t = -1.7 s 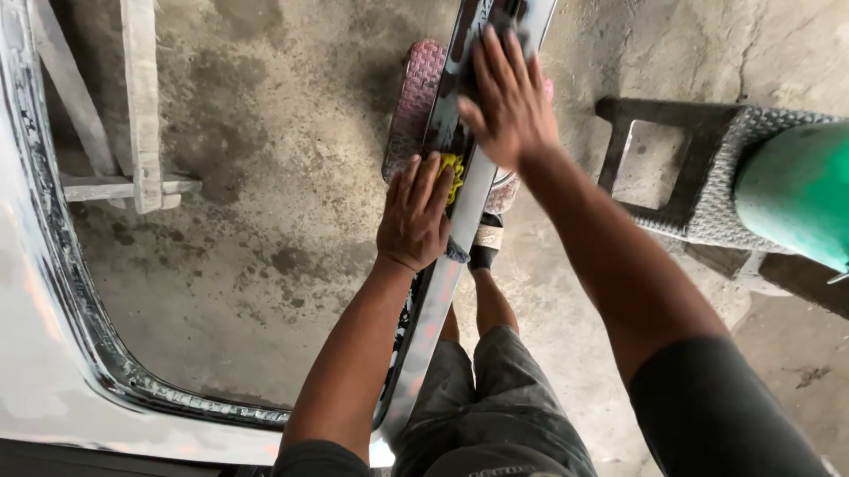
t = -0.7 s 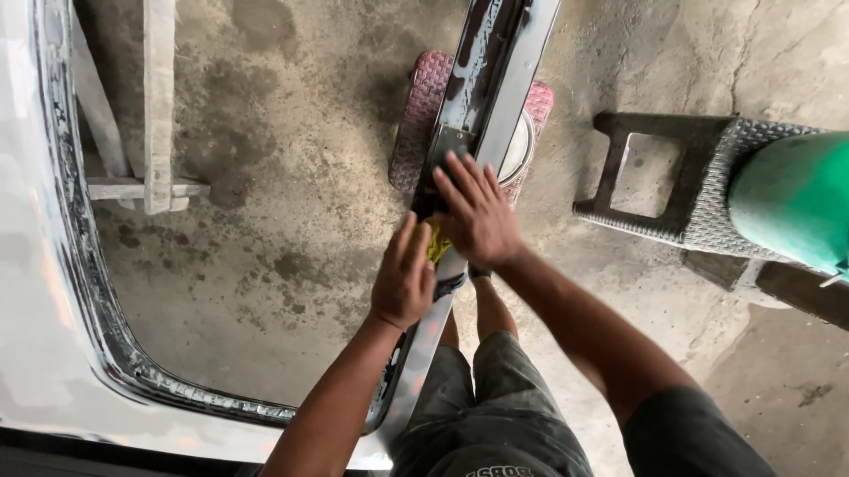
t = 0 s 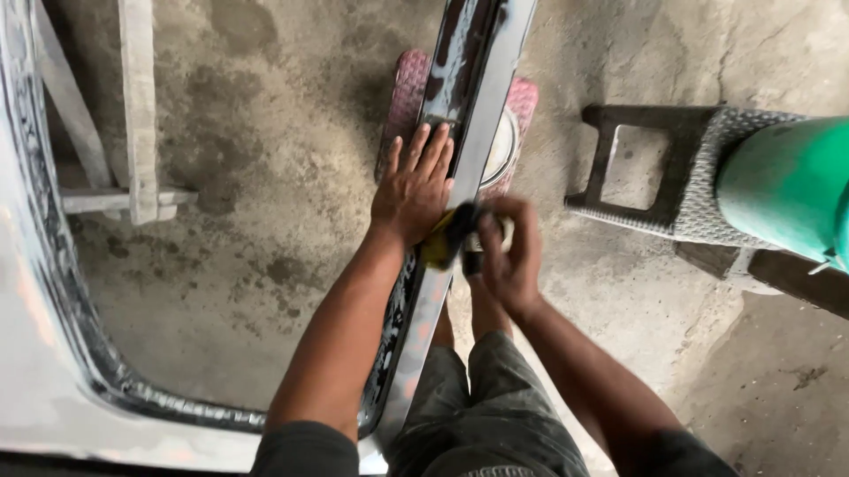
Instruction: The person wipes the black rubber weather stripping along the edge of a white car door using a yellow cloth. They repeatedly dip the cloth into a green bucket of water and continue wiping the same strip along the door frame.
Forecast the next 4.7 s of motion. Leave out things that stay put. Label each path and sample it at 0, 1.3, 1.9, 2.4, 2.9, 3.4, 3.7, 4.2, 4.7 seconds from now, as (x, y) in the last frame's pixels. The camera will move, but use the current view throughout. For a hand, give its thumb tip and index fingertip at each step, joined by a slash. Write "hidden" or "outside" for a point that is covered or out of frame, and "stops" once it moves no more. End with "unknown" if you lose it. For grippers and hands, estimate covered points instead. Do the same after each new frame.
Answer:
yellow and black cloth: (451, 236) (498, 87) stops
dark gray sanding block: (432, 134) hidden hidden hidden (428, 102) (433, 95) (436, 91) (429, 133) (422, 173)
left hand: (453, 184)/(449, 140) (431, 171)/(432, 135) (436, 179)/(433, 144) (436, 180)/(431, 138) (434, 162)/(438, 121) (429, 124)/(451, 77) (420, 142)/(442, 94) (436, 178)/(436, 151) (426, 210)/(437, 176)
right hand: (485, 220)/(492, 208) (473, 102)/(487, 72) (471, 106)/(487, 74) (473, 103)/(487, 73) (473, 104)/(487, 74) (482, 103)/(496, 74) stops

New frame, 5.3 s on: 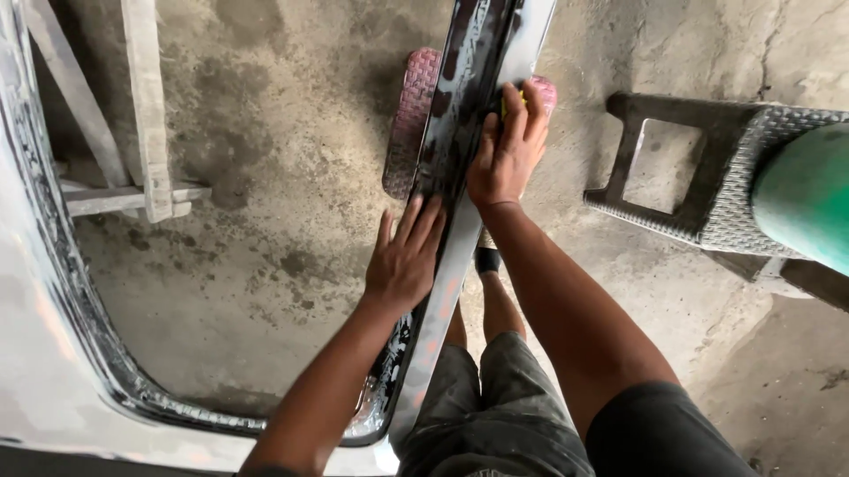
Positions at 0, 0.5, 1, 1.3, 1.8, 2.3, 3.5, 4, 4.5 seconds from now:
yellow and black cloth: (513, 102) (515, 100) (513, 101) (512, 101) (514, 102) (514, 103) (516, 98) (524, 103) (455, 82)
dark gray sanding block: (424, 203) (419, 220) (414, 237) (412, 247) hidden hidden (468, 33) (418, 218) (411, 226)
left hand: (433, 239)/(444, 204) (435, 227)/(445, 201) (456, 124)/(474, 78) (412, 284)/(425, 251) (445, 191)/(446, 181) (453, 99)/(480, 46) (465, 97)/(480, 40) (428, 259)/(427, 223) (430, 264)/(425, 229)
right hand: (492, 117)/(509, 86) (493, 116)/(508, 85) (492, 115)/(510, 84) (490, 118)/(506, 85) (491, 120)/(509, 86) (492, 119)/(508, 87) (493, 115)/(510, 85) (550, 51)/(554, 28) (444, 113)/(451, 68)

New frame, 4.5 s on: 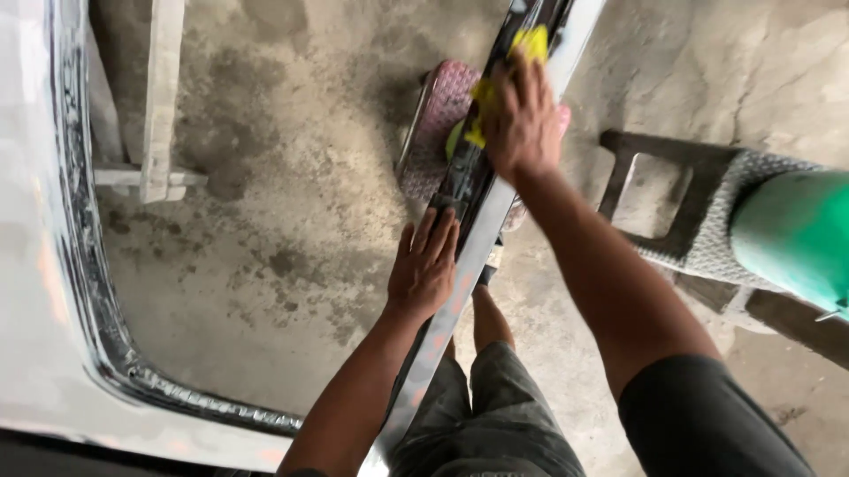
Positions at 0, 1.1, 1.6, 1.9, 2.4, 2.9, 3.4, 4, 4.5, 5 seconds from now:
yellow and black cloth: (507, 82) (473, 184) (430, 306) (525, 160) (544, 112) stops
dark gray sanding block: (443, 213) (414, 275) (402, 256) (447, 217) (496, 92) (502, 66) (488, 93) (500, 63) stops
left hand: (456, 253)/(458, 217) (425, 298)/(417, 275) (408, 268)/(397, 245) (445, 237)/(448, 213) (483, 171)/(483, 156) (480, 146)/(501, 99) (480, 145)/(494, 108) (483, 133)/(504, 82) (494, 130)/(505, 80) (481, 131)/(505, 78)
right hand: (492, 109)/(504, 69) (454, 223)/(454, 197) (426, 336)/(415, 327) (510, 174)/(536, 140) (523, 127)/(548, 96) (522, 132)/(549, 100) stops

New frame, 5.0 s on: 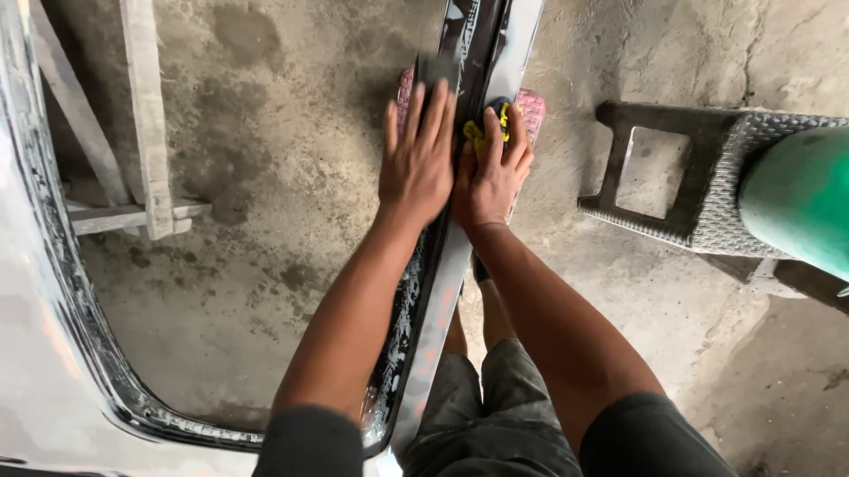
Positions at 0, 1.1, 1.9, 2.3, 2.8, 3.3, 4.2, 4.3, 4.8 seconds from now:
yellow and black cloth: (488, 123) (486, 128) (485, 124) (446, 110) (412, 259) (423, 331) outside outside hidden
dark gray sanding block: (435, 81) (440, 100) (406, 260) (399, 302) (386, 316) (385, 349) (772, 333) outside outside
left hand: (431, 151)/(444, 96) (433, 162)/(449, 115) (426, 310)/(416, 270) (414, 335)/(403, 310) (395, 335)/(386, 326) (388, 359)/(365, 332) (774, 337)/(768, 319) outside outside
right hand: (468, 148)/(487, 113) (468, 148)/(487, 112) (470, 138)/(485, 104) (429, 143)/(434, 98) (405, 284)/(402, 250) (428, 346)/(424, 321) outside outside outside

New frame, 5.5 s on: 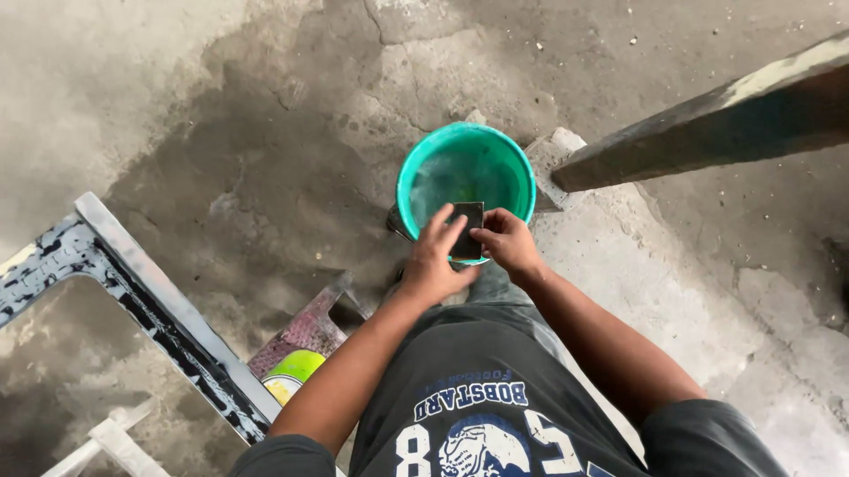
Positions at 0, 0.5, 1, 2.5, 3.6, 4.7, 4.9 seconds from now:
yellow and black cloth: hidden (461, 190) hidden (478, 187) (452, 185) (360, 368) (311, 398)
dark gray sanding block: (466, 231) (433, 219) (423, 221) (436, 202) (439, 180) hidden hidden
left hand: (473, 262)/(456, 211) (432, 234)/(425, 216) (426, 239)/(411, 216) (441, 207)/(433, 197) (446, 193)/(444, 178) (335, 422)/(326, 408) (296, 466)/(284, 456)
right hand: (474, 229)/(477, 224) (463, 198)/(465, 182) (474, 222)/(471, 219) (492, 182)/(504, 185) (457, 170)/(448, 168) (353, 363)/(345, 346) (304, 397)/(295, 378)

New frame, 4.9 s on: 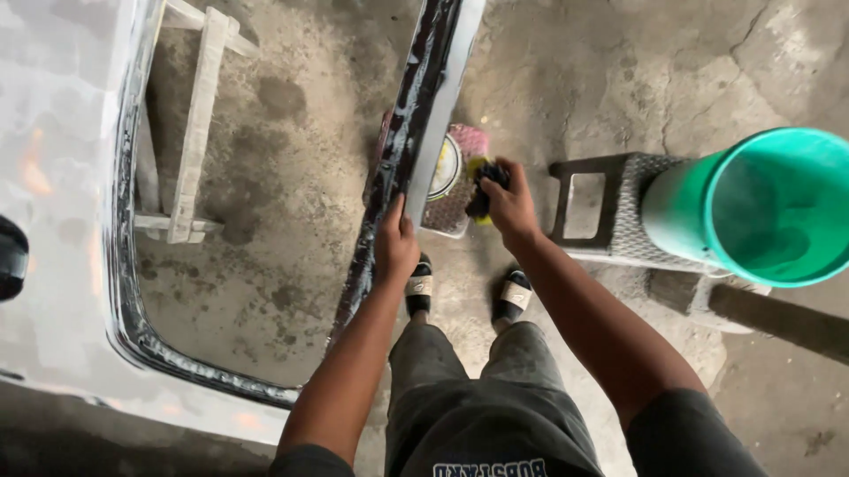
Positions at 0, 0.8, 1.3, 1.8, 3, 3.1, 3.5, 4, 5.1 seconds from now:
yellow and black cloth: (484, 189) (427, 120) (423, 141) (425, 176) (431, 145) (428, 147) (427, 146) (429, 150) (410, 199)
dark gray sanding block: hidden (385, 188) (396, 162) (405, 138) (395, 155) (388, 167) (391, 162) (377, 230) (371, 228)
left hand: (408, 215)/(402, 199) (398, 225)/(395, 193) (410, 205)/(406, 169) (410, 181)/(411, 142) (395, 195)/(404, 161) (393, 210)/(394, 174) (392, 203)/(397, 176) (381, 267)/(383, 234) (378, 266)/(382, 234)
right hand: (487, 181)/(495, 161) (418, 147)/(433, 116) (419, 164)/(419, 142) (419, 198)/(427, 176) (415, 167)/(430, 146) (414, 172)/(428, 151) (415, 169)/(429, 149) (414, 175)/(429, 156) (395, 218)/(414, 200)

